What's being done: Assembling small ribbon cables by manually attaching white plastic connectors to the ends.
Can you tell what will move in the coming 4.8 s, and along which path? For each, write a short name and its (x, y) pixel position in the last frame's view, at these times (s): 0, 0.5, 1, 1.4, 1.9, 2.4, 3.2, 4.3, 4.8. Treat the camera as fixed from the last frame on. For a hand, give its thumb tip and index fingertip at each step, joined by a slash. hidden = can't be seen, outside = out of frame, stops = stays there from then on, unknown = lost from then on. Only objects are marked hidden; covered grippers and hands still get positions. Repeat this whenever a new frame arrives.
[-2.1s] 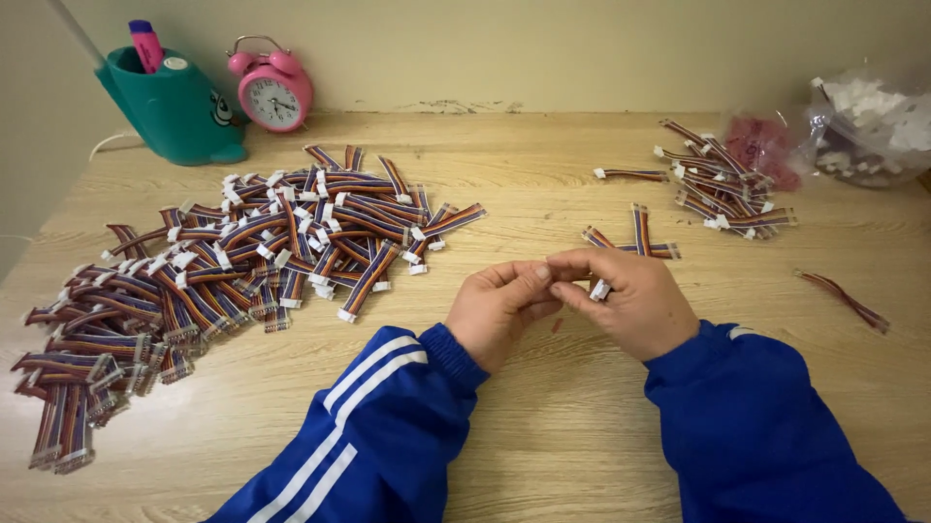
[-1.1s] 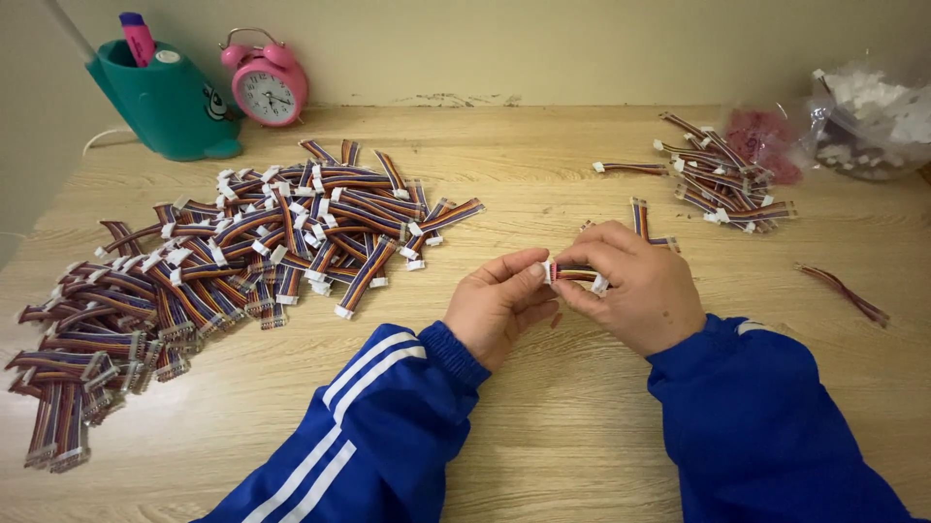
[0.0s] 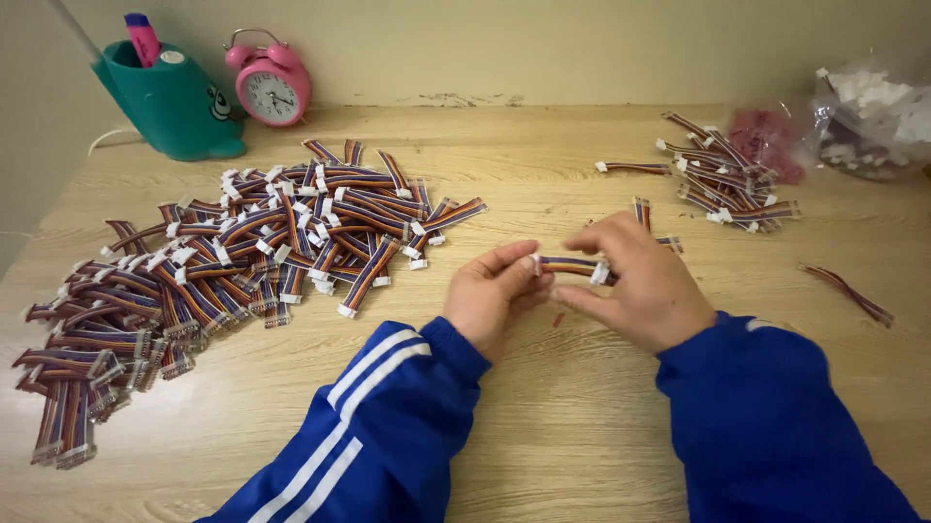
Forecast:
striped ribbon cable with white connector: (607, 275) (586, 267) (603, 278) (604, 279) (596, 276) (596, 287) (600, 281) (582, 294) (637, 254)
left hand: (533, 263)/(535, 247) (526, 257)/(530, 237) (546, 267)/(549, 248) (550, 271)/(556, 254) (536, 260)/(541, 243) (543, 267)/(547, 249) (543, 269)/(548, 253) (536, 262)/(541, 246) (515, 252)/(523, 236)
right hand: (559, 289)/(571, 245) (584, 275)/(564, 260) (572, 272)/(575, 278) (573, 271)/(572, 283) (572, 271)/(574, 281) (568, 282)/(571, 295) (571, 274)/(573, 282) (554, 292)/(559, 299) (595, 265)/(621, 249)

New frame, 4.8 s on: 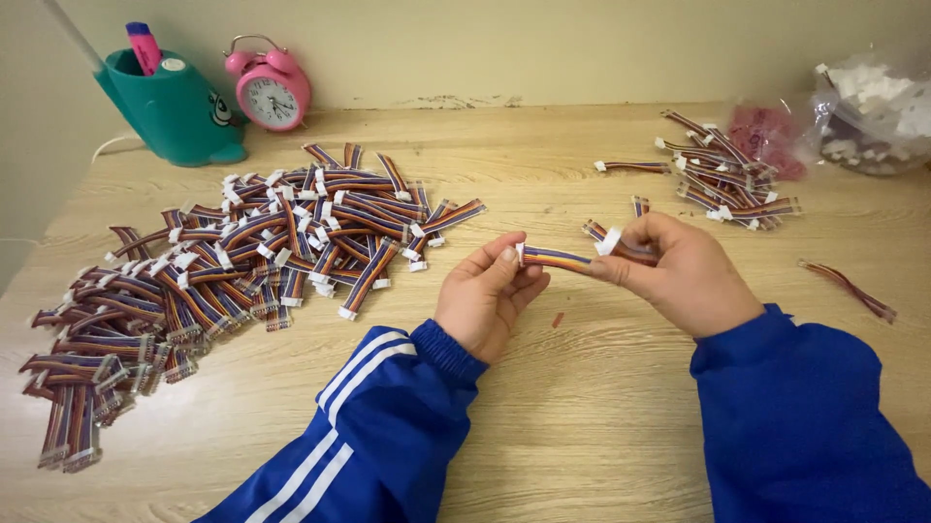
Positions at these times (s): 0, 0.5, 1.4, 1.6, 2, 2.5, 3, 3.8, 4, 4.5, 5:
striped ribbon cable with white connector: (559, 259) (557, 261) (556, 261) (551, 262) (543, 266) (531, 259) (468, 216) (541, 251) (536, 248) (381, 208) (404, 231)
striped ribbon cable with white connector: (634, 253) (628, 253) (626, 252) (616, 258) (606, 266) (600, 266) (600, 262) (603, 252) (619, 242) (654, 251) (645, 236)
striped ribbon cable with white connector: (596, 232) (596, 232) (596, 232) (596, 232) (596, 232) (596, 232) (596, 232) (596, 232) (596, 232) (624, 248) (639, 219)
left hand: (513, 252)/(521, 237) (520, 262)/(522, 235) (515, 263)/(525, 228) (511, 264)/(520, 224) (504, 260)/(515, 232) (482, 240)/(494, 232) (416, 210)/(429, 197) (518, 242)/(518, 236) (514, 244)/(508, 231) (384, 192)/(371, 174) (553, 271)/(541, 244)
right hand: (593, 265)/(619, 248) (594, 261)/(604, 256) (592, 257)/(602, 257) (585, 263)/(596, 262) (572, 270)/(581, 265) (565, 276)/(575, 263) (559, 263)/(573, 278) (566, 252)/(580, 278) (580, 245)/(589, 262) (629, 263)/(646, 251) (609, 243)/(621, 256)

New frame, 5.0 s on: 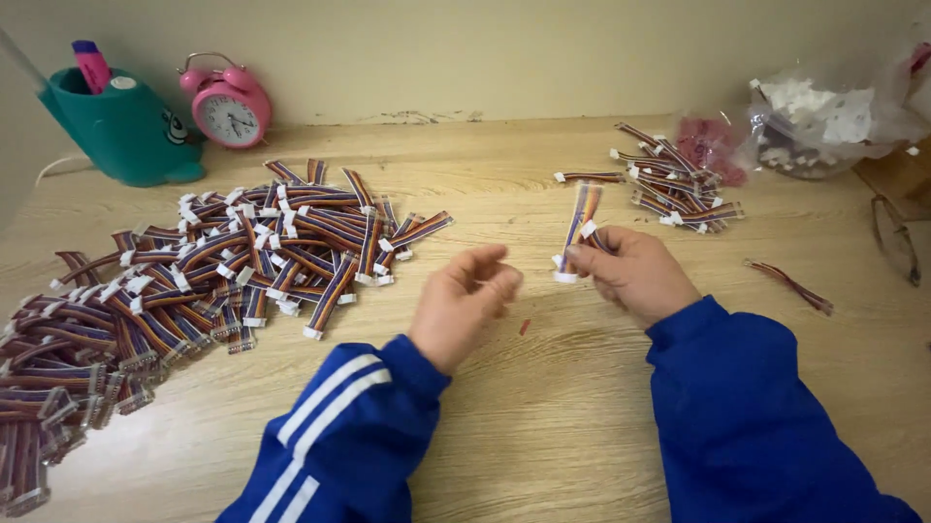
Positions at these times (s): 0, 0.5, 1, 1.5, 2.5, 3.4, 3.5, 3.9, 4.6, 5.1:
striped ribbon cable with white connector: (601, 243) (613, 228) (597, 244) (590, 240) (525, 322) (560, 277) (559, 277) (562, 275) (558, 284) (552, 289)
striped ribbon cable with white connector: (577, 230) (539, 242) (540, 274) (522, 260) (513, 259) (506, 280) (505, 281) (508, 282) stops
small red plastic strip: (524, 327) (524, 327) (524, 327) (524, 327) hidden hidden hidden (525, 282) (525, 282) hidden
left hand: (516, 279)/(504, 253) (504, 272)/(504, 270) (515, 296)/(514, 292) (487, 265)/(493, 259) (467, 258)/(470, 250) (487, 272)/(489, 264) (488, 272)/(491, 265) (493, 276)/(497, 268) (509, 284)/(507, 269) (513, 285)/(510, 275)
right hand: (568, 251)/(580, 262) (583, 216)/(590, 241) (561, 234)/(566, 260) (556, 233)/(565, 257) (540, 332)/(535, 315) (528, 285)/(525, 277) (525, 293)/(524, 278) (528, 294)/(528, 276) (530, 290)/(528, 266) (525, 296)/(524, 271)

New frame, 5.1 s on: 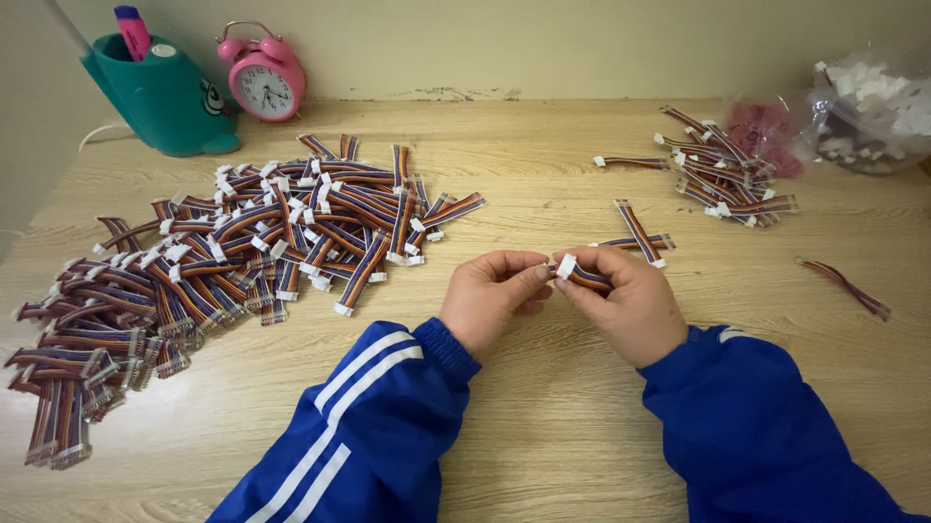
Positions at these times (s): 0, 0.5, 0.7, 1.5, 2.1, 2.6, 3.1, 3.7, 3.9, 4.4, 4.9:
striped ribbon cable with white connector: (589, 278) (584, 283) (584, 287) (581, 288) (594, 280) (596, 281) (597, 283) (595, 282) (596, 282) (598, 267) (594, 297)
left hand: (548, 271)/(544, 261) (550, 278)/(543, 260) (545, 284)/(540, 260) (537, 284)/(525, 254) (546, 273)/(545, 267) (543, 273)/(544, 266) (543, 272)/(547, 266) (542, 272)/(544, 266) (546, 277)/(546, 271) (519, 255)/(521, 243) (540, 279)/(544, 270)
right hand: (560, 283)/(560, 258) (558, 290)/(553, 263) (551, 290)/(550, 270) (545, 294)/(552, 270) (553, 291)/(556, 267) (551, 290)/(556, 265) (554, 293)/(558, 264) (552, 294)/(556, 272) (553, 295)/(559, 273) (584, 264)/(576, 259) (570, 290)/(575, 299)

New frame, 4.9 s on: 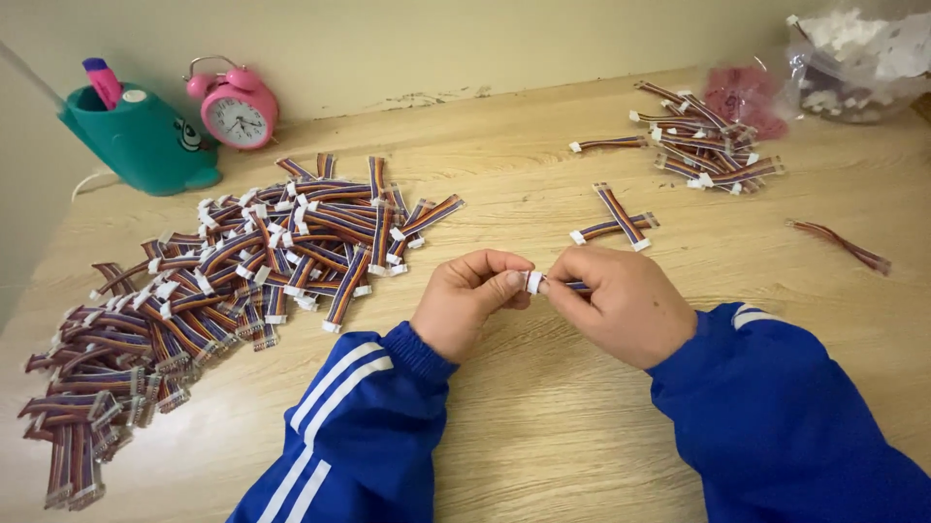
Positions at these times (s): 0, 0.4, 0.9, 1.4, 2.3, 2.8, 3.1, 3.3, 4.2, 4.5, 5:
striped ribbon cable with white connector: (572, 288) (573, 291) (561, 266) (571, 284) (572, 284) (580, 276) (566, 290) (564, 296) (535, 311) (633, 224) (654, 225)
striped ribbon cable with white connector: (525, 254) (525, 253) (525, 251) (536, 270) (536, 284) (536, 291) (521, 284) (524, 282) (544, 269) (425, 210) (405, 203)
left hand: (520, 274)/(525, 264) (526, 285)/(529, 275) (503, 253)/(508, 244) (512, 272)/(515, 269) (533, 318)/(527, 318) (502, 283)/(508, 275) (506, 287)/(511, 279) (510, 291)/(517, 283) (502, 279)/(504, 271) (382, 221)/(381, 206) (366, 225)/(362, 206)
right hand: (547, 283)/(554, 292) (547, 289)/(556, 299) (540, 264)/(548, 272) (549, 290)/(557, 303) (546, 287)/(559, 303) (561, 280)/(559, 294) (548, 289)/(557, 300) (543, 296)/(551, 301) (533, 314)/(545, 320) (609, 240)/(623, 211) (629, 234)/(653, 230)

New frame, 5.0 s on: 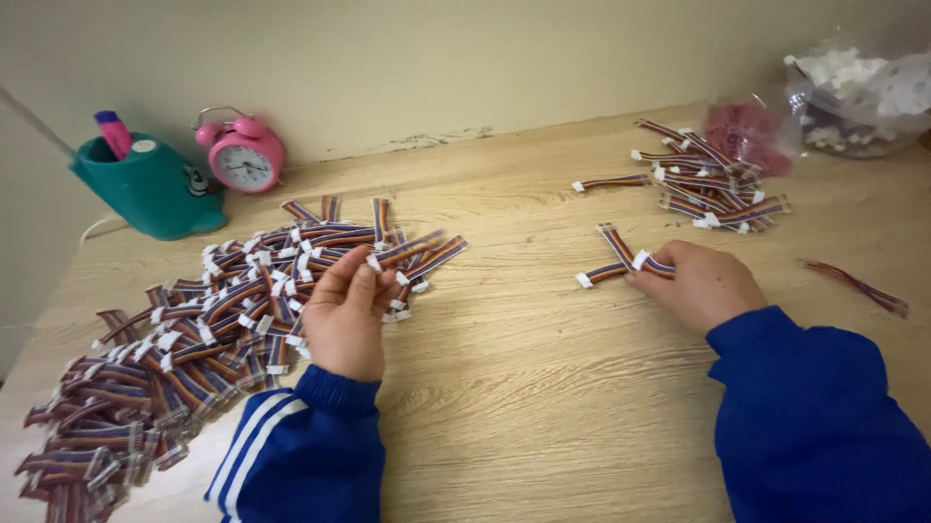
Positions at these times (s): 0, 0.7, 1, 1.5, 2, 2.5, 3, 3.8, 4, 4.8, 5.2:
striped ribbon cable with white connector: (658, 266) (599, 283) (600, 289) (639, 260) (656, 268) (575, 321) (610, 281) (618, 276) (609, 282) (718, 194) hidden
striped ribbon cable with white connector: (406, 250) (532, 301) (532, 308) (438, 267) (425, 273) stops
striped ribbon cable with white connector: (620, 247) (620, 247) (620, 247) (620, 247) (624, 251) (503, 281) (550, 308) (547, 310) (542, 309) (580, 336) (571, 311)
left hand: (368, 272)/(364, 252) (482, 305)/(477, 288) (493, 307)/(493, 302) (402, 273)/(404, 269) (395, 265)/(377, 242) (523, 293)/(533, 293) (540, 323)/(544, 332) (534, 317)/(523, 310) (525, 309)/(514, 303) (526, 338)/(525, 344) (527, 333)/(524, 340)
right hand: (633, 276)/(656, 271) (570, 299)/(581, 303) (562, 291)/(577, 318) (608, 270)/(623, 259) (627, 283)/(661, 281) (538, 335)/(549, 311) (572, 291)/(586, 295) (576, 278)/(590, 290) (573, 287)/(582, 295) (751, 215)/(714, 173) (704, 196)/(677, 167)

